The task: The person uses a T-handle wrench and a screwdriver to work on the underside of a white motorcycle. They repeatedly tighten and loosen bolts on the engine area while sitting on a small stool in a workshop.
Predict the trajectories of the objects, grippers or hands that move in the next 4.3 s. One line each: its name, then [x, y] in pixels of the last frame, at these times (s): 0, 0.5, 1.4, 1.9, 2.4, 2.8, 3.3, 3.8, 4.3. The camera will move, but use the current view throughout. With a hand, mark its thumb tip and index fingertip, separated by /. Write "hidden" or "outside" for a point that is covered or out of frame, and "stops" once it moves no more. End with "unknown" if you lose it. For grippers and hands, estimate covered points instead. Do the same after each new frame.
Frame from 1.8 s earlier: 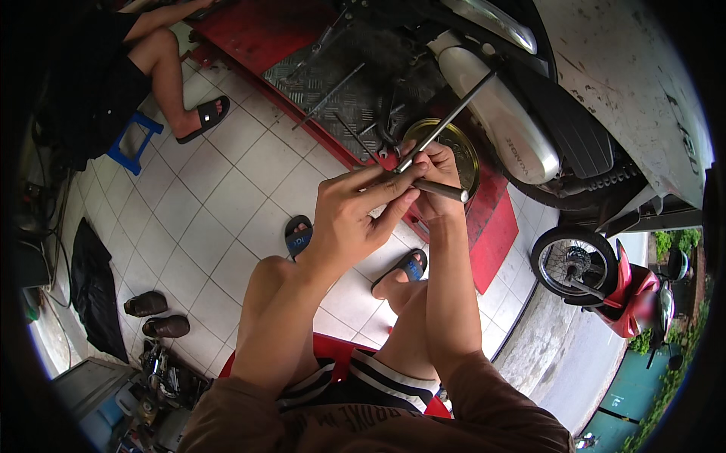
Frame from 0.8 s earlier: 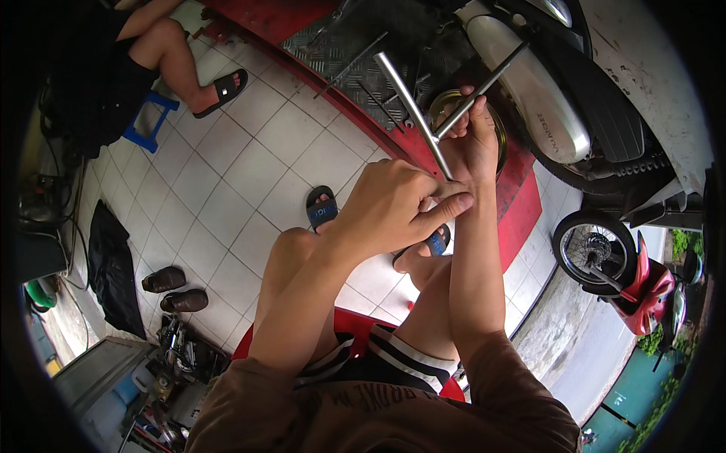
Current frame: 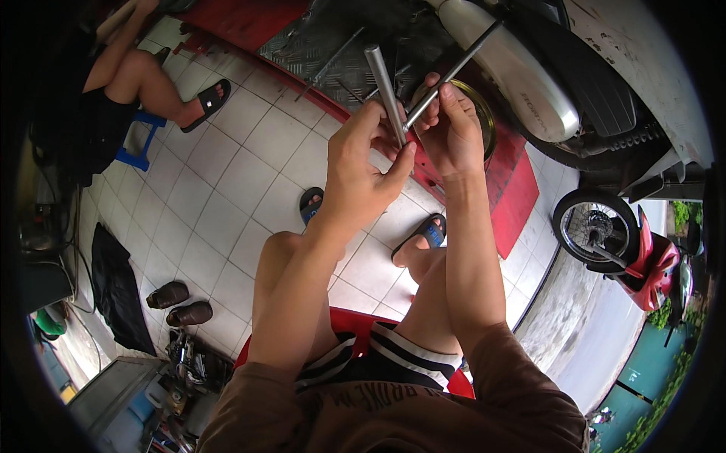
steel T-handle wrench: [438, 87] [401, 129] [513, 184] [519, 190] [517, 176] [510, 170] [509, 169] [474, 157] [447, 144]
small metal bolt: hidden hidden hidden hidden [449, 141] [442, 104] [429, 107] [405, 62] [431, 13]
left hand: [410, 146]/[404, 116] [400, 224]/[424, 205] [453, 155]/[459, 148] [466, 161]/[474, 157] [449, 143]/[448, 136] [444, 106]/[443, 104] [433, 108]/[438, 107] [412, 69]/[409, 76] [441, 57]/[422, 30]
right hand: [449, 84]/[426, 80] [397, 154]/[398, 170] [512, 178]/[509, 191] [518, 180]/[515, 199] [516, 178]/[517, 183] [511, 171]/[515, 181] [508, 172]/[514, 180] [485, 174]/[477, 169] [451, 160]/[437, 153]

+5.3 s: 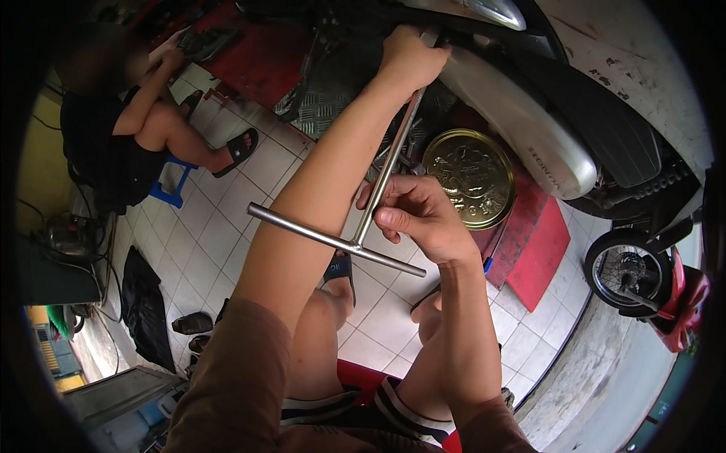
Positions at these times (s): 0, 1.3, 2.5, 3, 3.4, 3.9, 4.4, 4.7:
steel T-handle wrench: [382, 181] [323, 135] [331, 127] [348, 127] [339, 131] [347, 132] [341, 128] [347, 126]
left hand: [447, 46]/[433, 37] [322, 204]/[316, 172] [311, 226]/[305, 160] [334, 226]/[319, 173] [328, 219]/[316, 167] [342, 256]/[344, 192] [313, 220]/[301, 162] [328, 228]/[305, 160]
right hand: [373, 222]/[361, 203] [325, 146]/[316, 140] [355, 126]/[342, 125] [367, 118]/[346, 111] [362, 119]/[344, 111] [374, 115]/[353, 108] stops

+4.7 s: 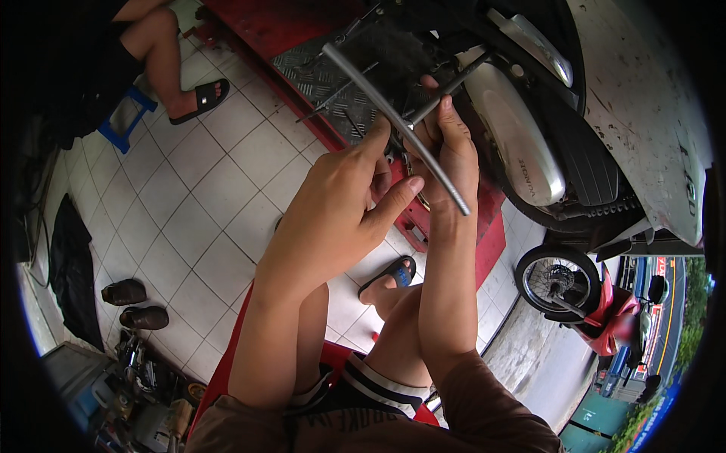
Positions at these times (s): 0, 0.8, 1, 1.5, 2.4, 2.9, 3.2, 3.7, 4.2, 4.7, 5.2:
steel T-handle wrench: [437, 99] [444, 101] [445, 103] [436, 104] [381, 142] [452, 230] [473, 252] [480, 227] [483, 246] [491, 242] [489, 235]
blue-handled screwdriver: hidden hidden hidden hidden hidden hidden [458, 246] [458, 246] [458, 246] [451, 242] [464, 212]
left hand: [414, 183]/[406, 113] [448, 222]/[449, 148] [427, 200]/[401, 130] [441, 191]/[426, 193] [414, 220]/[409, 215] [401, 294]/[396, 294] [424, 297]/[412, 295] [441, 241]/[438, 232] [435, 270]/[449, 242] [431, 288]/[441, 267] [464, 217]/[460, 210]
right hand: [447, 97]/[422, 81] [455, 99]/[428, 84] [456, 97]/[428, 82] [448, 100]/[423, 88] [398, 141]/[397, 162] [461, 212]/[452, 216] [485, 222]/[478, 226] [493, 217]/[475, 218] [482, 229]/[482, 232] stops

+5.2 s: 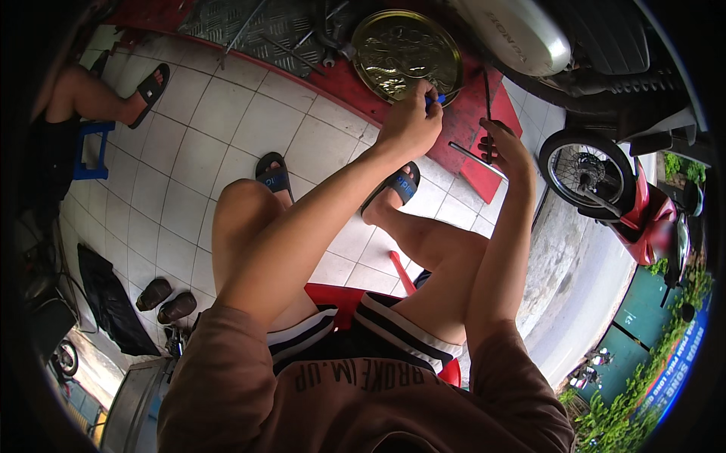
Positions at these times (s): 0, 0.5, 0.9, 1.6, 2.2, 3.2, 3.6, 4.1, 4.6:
steel T-handle wrench: [489, 122] [460, 116] [455, 118] stops
blue-handled screwdriver: [441, 99] [440, 94] [441, 93] [442, 95] [452, 118] [432, 100] [422, 102] [420, 87] [420, 85]
small dark screw: hidden hidden hidden hidden hidden [360, 75] [327, 38] [336, 19] [339, 19]
left hand: [438, 105]/[432, 97] [436, 96]/[430, 92] [436, 95]/[430, 89] [437, 104]/[430, 98] [431, 158]/[426, 142] [370, 81]/[361, 78] [326, 33]/[331, 36] [333, 14]/[343, 19] [336, 12]/[344, 19]
right hand: [483, 120]/[481, 125] [436, 113]/[434, 121] [433, 122]/[429, 127] [433, 110]/[438, 119] [451, 118]/[448, 118] [446, 117]/[446, 114] [441, 114]/[440, 113] [439, 102]/[438, 111] [439, 102]/[439, 109]

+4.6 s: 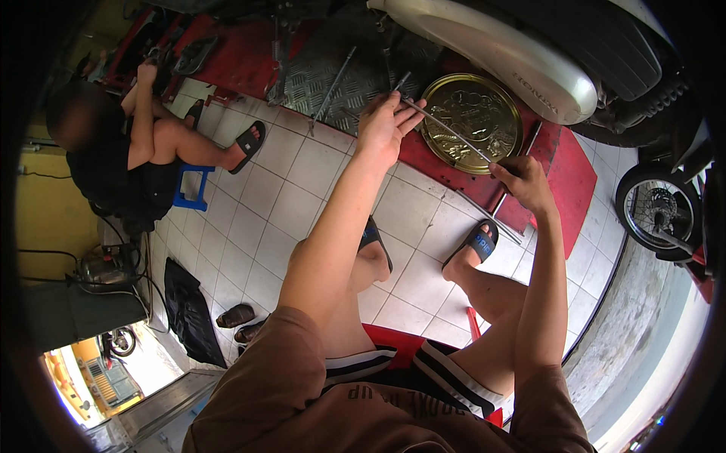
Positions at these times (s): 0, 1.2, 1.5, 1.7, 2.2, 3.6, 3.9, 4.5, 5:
blue-handled screwdriver: [476, 151] [484, 152] [485, 152] [483, 152] [481, 155] [479, 158] [493, 182] [534, 226] [553, 219]
small dark screw: [398, 97] [401, 97] [401, 98] [402, 96] [406, 96] [393, 96] [435, 100] [534, 139] [557, 132]
left hand: [394, 92]/[402, 97] [397, 92]/[402, 96] [397, 92]/[399, 95] [401, 92]/[401, 96] [405, 91]/[407, 95] [403, 95]/[395, 90] [445, 99]/[438, 92] [532, 138]/[534, 140] [564, 163]/[560, 138]
right hand: [493, 166]/[496, 171] [502, 173]/[507, 160] [504, 174]/[511, 163] [506, 169]/[507, 168] [502, 176]/[503, 166] [494, 182]/[498, 168] [504, 217]/[508, 206] [526, 263]/[531, 250] [538, 257]/[540, 244]

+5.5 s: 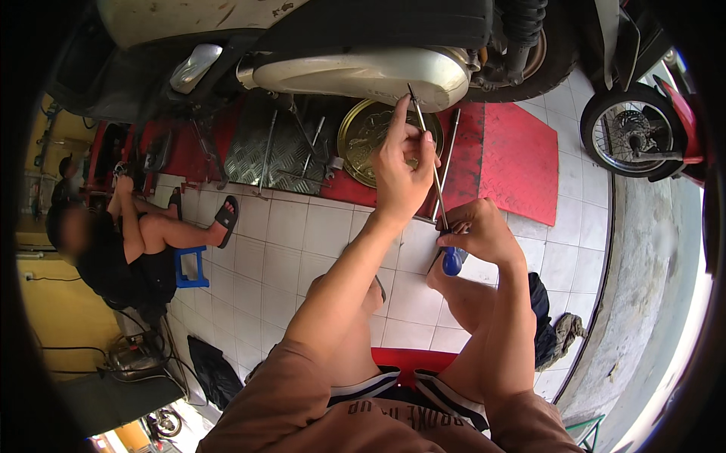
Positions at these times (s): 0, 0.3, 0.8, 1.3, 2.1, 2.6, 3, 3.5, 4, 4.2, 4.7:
blue-handled screwdriver: [440, 198] [401, 212] [421, 178] [427, 176] [368, 152] [363, 153] [359, 150] [262, 157] [271, 157] [267, 145] [262, 157]
small dark screw: [410, 87] [372, 72] hidden hidden hidden hidden hidden hidden hidden hidden hidden
left hand: [427, 135]/[408, 96] [397, 108]/[384, 75] [414, 83]/[400, 49] [414, 75]/[394, 41] [336, 55]/[316, 44] [336, 58]/[314, 48] [329, 54]/[308, 45] [278, 93]/[298, 95] [261, 217]/[300, 237] [245, 213]/[277, 218] [262, 226]/[251, 236]
right hand: [444, 242]/[443, 227] [397, 255]/[396, 236] [405, 212]/[409, 190] [415, 209]/[403, 176] [353, 174]/[362, 163] [347, 173]/[364, 174] [346, 171]/[364, 173] [260, 157]/[262, 150] [279, 149]/[270, 140] [280, 140]/[272, 153] [258, 153]/[277, 159]

